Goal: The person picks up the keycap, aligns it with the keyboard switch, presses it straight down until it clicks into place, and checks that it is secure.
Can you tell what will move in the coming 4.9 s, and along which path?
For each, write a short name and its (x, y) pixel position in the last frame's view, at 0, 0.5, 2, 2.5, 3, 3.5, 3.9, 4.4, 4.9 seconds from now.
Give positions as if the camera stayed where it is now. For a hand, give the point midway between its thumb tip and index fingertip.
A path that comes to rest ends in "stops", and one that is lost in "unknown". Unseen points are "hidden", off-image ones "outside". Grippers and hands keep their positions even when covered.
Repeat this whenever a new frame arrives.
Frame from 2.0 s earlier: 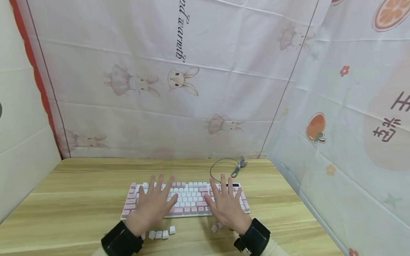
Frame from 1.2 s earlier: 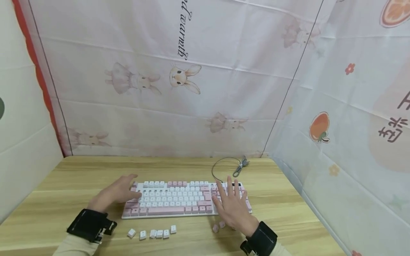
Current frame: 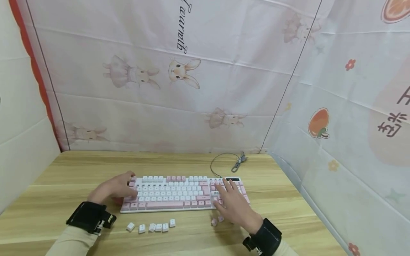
pink keycap: hidden (231, 218) (232, 218) (232, 218) (232, 218) (231, 211) (229, 199) (228, 192) (228, 186)
right hand: (211, 193) (219, 208) (228, 220) (228, 219) (229, 218) (226, 211) (224, 200) (223, 192) (221, 186)

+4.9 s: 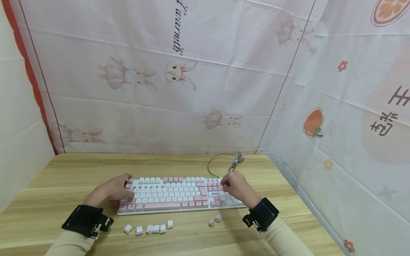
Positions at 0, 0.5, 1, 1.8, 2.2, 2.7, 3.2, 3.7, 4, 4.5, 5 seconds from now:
pink keycap: (225, 186) (222, 182) (221, 181) (219, 180) stops
right hand: (219, 186) (217, 184) (217, 182) (215, 178) stops

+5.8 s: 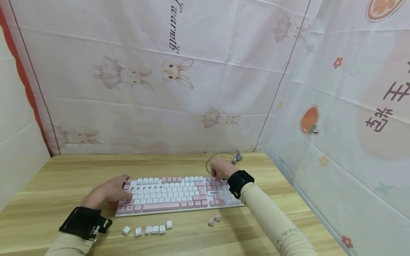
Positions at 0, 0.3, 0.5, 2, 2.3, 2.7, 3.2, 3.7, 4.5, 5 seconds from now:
right hand: (213, 178) (213, 179) (213, 180) (212, 179) (213, 178) (211, 186) (214, 205) (215, 222) (215, 227) (214, 226)

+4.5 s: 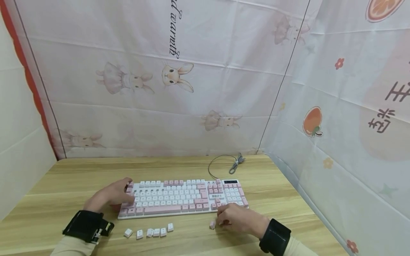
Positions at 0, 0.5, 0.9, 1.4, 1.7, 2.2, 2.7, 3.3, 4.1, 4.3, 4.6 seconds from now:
pink keycap: (219, 221) (219, 221) (219, 221) (219, 222) (219, 222) (219, 221) (220, 210) (219, 196) (217, 183) stops
right hand: (216, 227) (215, 226) (215, 225) (215, 225) (215, 226) (214, 224) (215, 211) (214, 197) (213, 184) stops

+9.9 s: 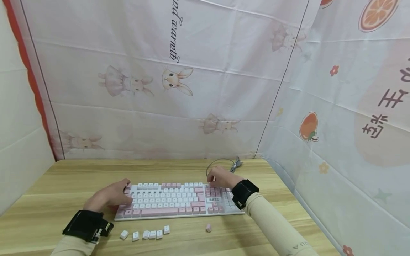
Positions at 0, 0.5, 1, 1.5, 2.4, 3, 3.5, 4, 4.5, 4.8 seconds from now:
right hand: (206, 185) (208, 186) (209, 196) (209, 213) (205, 230) stops

